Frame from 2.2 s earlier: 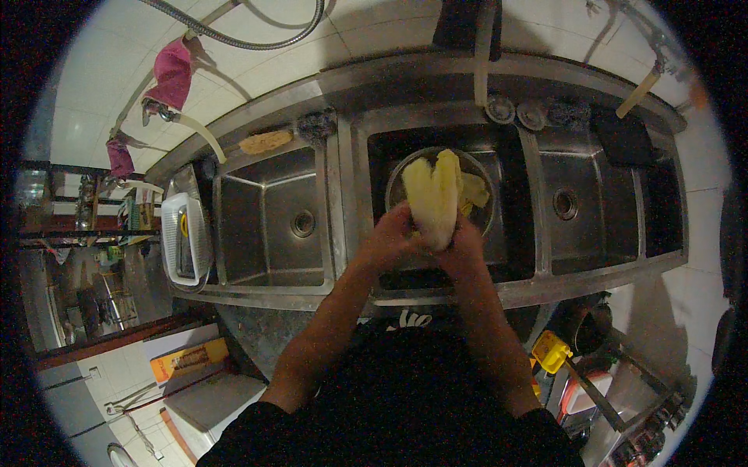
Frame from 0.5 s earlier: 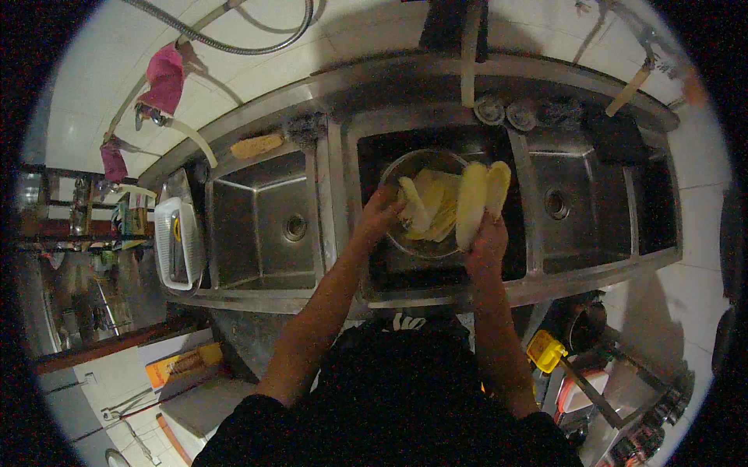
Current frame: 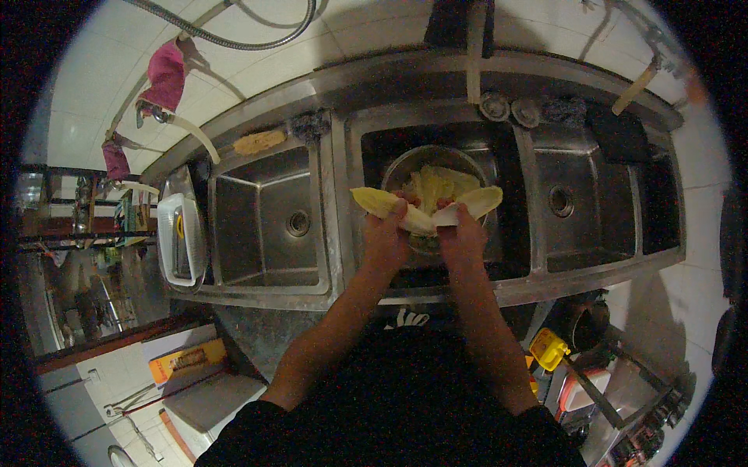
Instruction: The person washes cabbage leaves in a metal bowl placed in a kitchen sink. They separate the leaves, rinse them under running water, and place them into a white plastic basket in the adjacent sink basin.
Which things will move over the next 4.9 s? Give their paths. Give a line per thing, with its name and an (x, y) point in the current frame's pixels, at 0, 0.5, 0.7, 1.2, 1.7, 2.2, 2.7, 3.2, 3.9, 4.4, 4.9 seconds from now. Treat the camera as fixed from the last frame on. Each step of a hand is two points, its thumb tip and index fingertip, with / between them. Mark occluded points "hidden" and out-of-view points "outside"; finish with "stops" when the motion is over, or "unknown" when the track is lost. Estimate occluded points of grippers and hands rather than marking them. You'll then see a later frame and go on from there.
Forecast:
baby napa cabbage head: (392, 208) (361, 204) (385, 210) (439, 199) (464, 209) (442, 207) (418, 211) (394, 212) (364, 205) (377, 239) (264, 329)
pale yellow cabbage leaf: (470, 204) (452, 197) (452, 189) hidden hidden hidden hidden hidden hidden hidden hidden
pale yellow cabbage leaf: hidden hidden hidden (384, 199) (384, 249) hidden hidden hidden hidden hidden hidden
pale yellow cabbage leaf: hidden hidden hidden hidden hidden hidden (449, 191) (462, 204) (439, 213) hidden hidden
left hand: (399, 200)/(399, 193) (356, 194)/(369, 177) (388, 204)/(398, 182) (405, 205)/(405, 203) (416, 247)/(422, 240) (421, 207)/(421, 193) (407, 199)/(409, 191) (376, 203)/(375, 193) (340, 196)/(344, 189) (352, 240)/(356, 230) (254, 314)/(276, 307)
right hand: (459, 205)/(452, 201) (452, 200)/(454, 194) (430, 208)/(424, 205) (447, 199)/(425, 199) (483, 199)/(462, 197) (444, 208)/(447, 202) (451, 201)/(446, 195) (463, 198)/(454, 195) (437, 206)/(438, 195) (403, 224)/(405, 213) (240, 305)/(252, 302)

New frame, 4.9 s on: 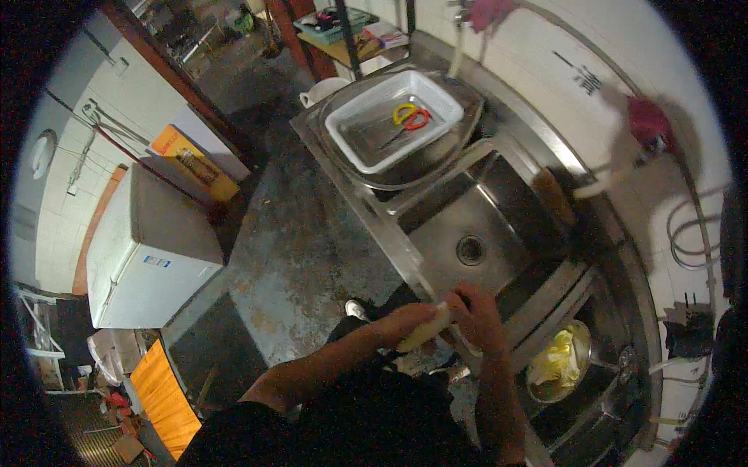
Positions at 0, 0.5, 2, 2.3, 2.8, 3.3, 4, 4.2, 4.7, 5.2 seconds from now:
baby napa cabbage head: (424, 328) (256, 233) (297, 77) (303, 68) (302, 69) (301, 69) (302, 68) (302, 68) (304, 73) (307, 77)
red and yellow scissors: (407, 119) (401, 113) (283, 117) (293, 88) (298, 93) (296, 87) (294, 81) (295, 82) (296, 84) (301, 90)
left hand: (436, 308)/(446, 319) (247, 224)/(270, 222) (291, 76)/(299, 81) (299, 68)/(305, 68) (298, 68)/(305, 69) (297, 69)/(305, 70) (297, 68)/(305, 70) (297, 68)/(305, 71) (300, 72)/(308, 74) (303, 74)/(308, 81)
right hand: (447, 293)/(447, 297) (413, 125)/(415, 118) (294, 113)/(321, 112) (288, 91)/(304, 92) (294, 93)/(306, 96) (292, 90)/(303, 90) (292, 85)/(304, 85) (293, 87)/(305, 86) (296, 88)/(302, 91) (303, 93)/(309, 96)

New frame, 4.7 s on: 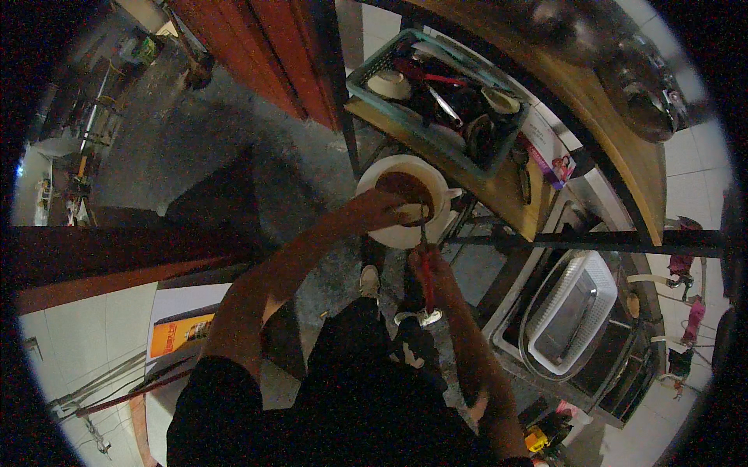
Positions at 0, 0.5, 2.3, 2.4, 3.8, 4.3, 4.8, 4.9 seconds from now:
baby napa cabbage head: (408, 212) (409, 216) (390, 271) (393, 274) (608, 412) (625, 377) (623, 372) (624, 369)
red and yellow scissors: (425, 262) (424, 259) (550, 335) (549, 332) (564, 329) stops
left hand: (407, 220)/(408, 209) (410, 219)/(406, 216) (399, 257)/(401, 258) (403, 264)/(405, 263) (605, 418)/(606, 413) (627, 384)/(624, 379) (626, 371)/(623, 363) (625, 375)/(624, 367)
right hand: (415, 256)/(413, 248) (418, 252)/(414, 243) (542, 327)/(554, 331) (544, 326)/(555, 331) (604, 424)/(605, 421) (623, 386)/(620, 380) (623, 380)/(622, 371) (623, 375)/(621, 368)

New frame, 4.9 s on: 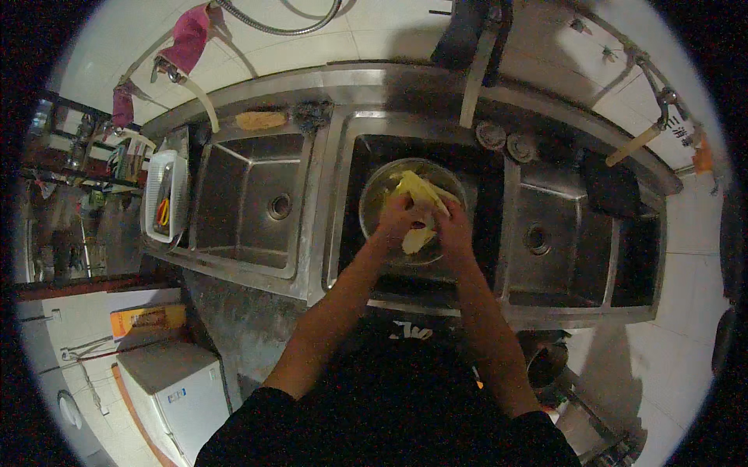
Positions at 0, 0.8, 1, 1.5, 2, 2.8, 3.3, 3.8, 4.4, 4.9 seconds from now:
baby napa cabbage head: (424, 194) (429, 202) (429, 203) (432, 207) (426, 197) (390, 200) hidden hidden hidden hidden
metal faucet handle: (494, 12) (494, 12) (494, 12) (494, 12) (494, 12) hidden hidden hidden (544, 12) hidden
left hand: (424, 202)/(421, 192) (410, 201)/(405, 195) (421, 208)/(419, 201) (415, 199)/(415, 195) (424, 203)/(423, 197) (398, 204)/(398, 197) (373, 209)/(371, 199) (379, 237)/(376, 227) (383, 245)/(378, 233) (383, 239)/(367, 233)
right hand: (437, 205)/(436, 198) (432, 208)/(436, 203) (433, 210)/(429, 208) (443, 207)/(434, 206) (437, 206)/(437, 199) (432, 222)/(434, 221) (494, 206)/(499, 199) outside outside outside

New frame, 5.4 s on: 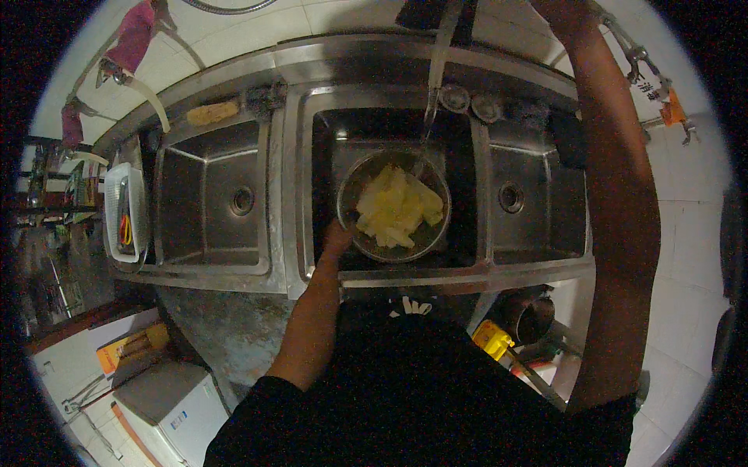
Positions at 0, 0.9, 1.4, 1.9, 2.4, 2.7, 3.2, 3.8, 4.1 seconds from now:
white plastic basket: hidden (534, 380) (534, 380) (534, 380) (534, 380) (534, 380) (535, 384) (498, 428) (464, 381)
left hand: (357, 221)/(349, 215) (326, 197)/(326, 194) (370, 257)/(374, 236) (407, 324)/(407, 313) (297, 378)/(295, 372) (304, 435)/(303, 432) (319, 445)/(315, 440) (352, 409)/(347, 402) (335, 382)/(333, 368)
right hand: outside (425, 383)/(426, 381) (435, 401)/(435, 400) (430, 423)/(428, 423) (457, 413)/(456, 414) (507, 388)/(519, 385) (522, 388)/(525, 386) (516, 409)/(520, 403) (471, 405)/(473, 398)

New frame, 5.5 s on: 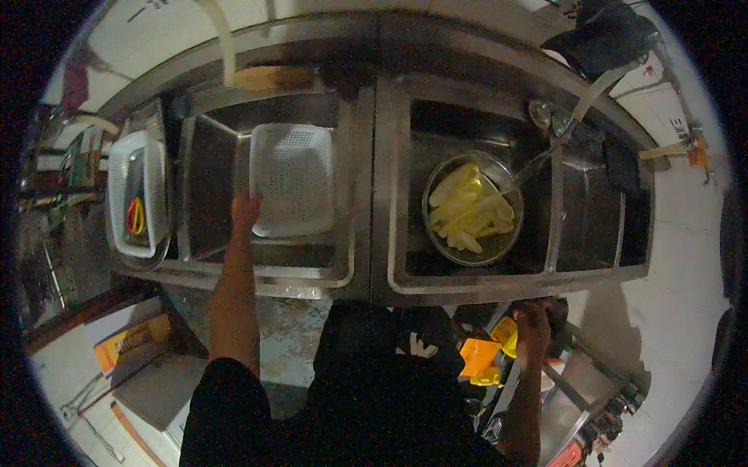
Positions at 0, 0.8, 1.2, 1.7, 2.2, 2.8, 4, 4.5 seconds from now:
white plastic basket: (292, 180) (300, 193) stops
left hand: (259, 194)/(251, 188) (270, 236)/(260, 223) (320, 283)/(315, 271) (281, 331)/(275, 327) (289, 299)/(284, 292) (288, 305)/(287, 301) (290, 298)/(283, 293) (286, 295)/(281, 290)
right hand: (522, 313)/(522, 306) (507, 242)/(507, 236) (515, 237)/(512, 233) (527, 252)/(525, 244) (526, 259)/(525, 252) (530, 275)/(529, 269) (560, 250)/(549, 246) (607, 289)/(585, 303)

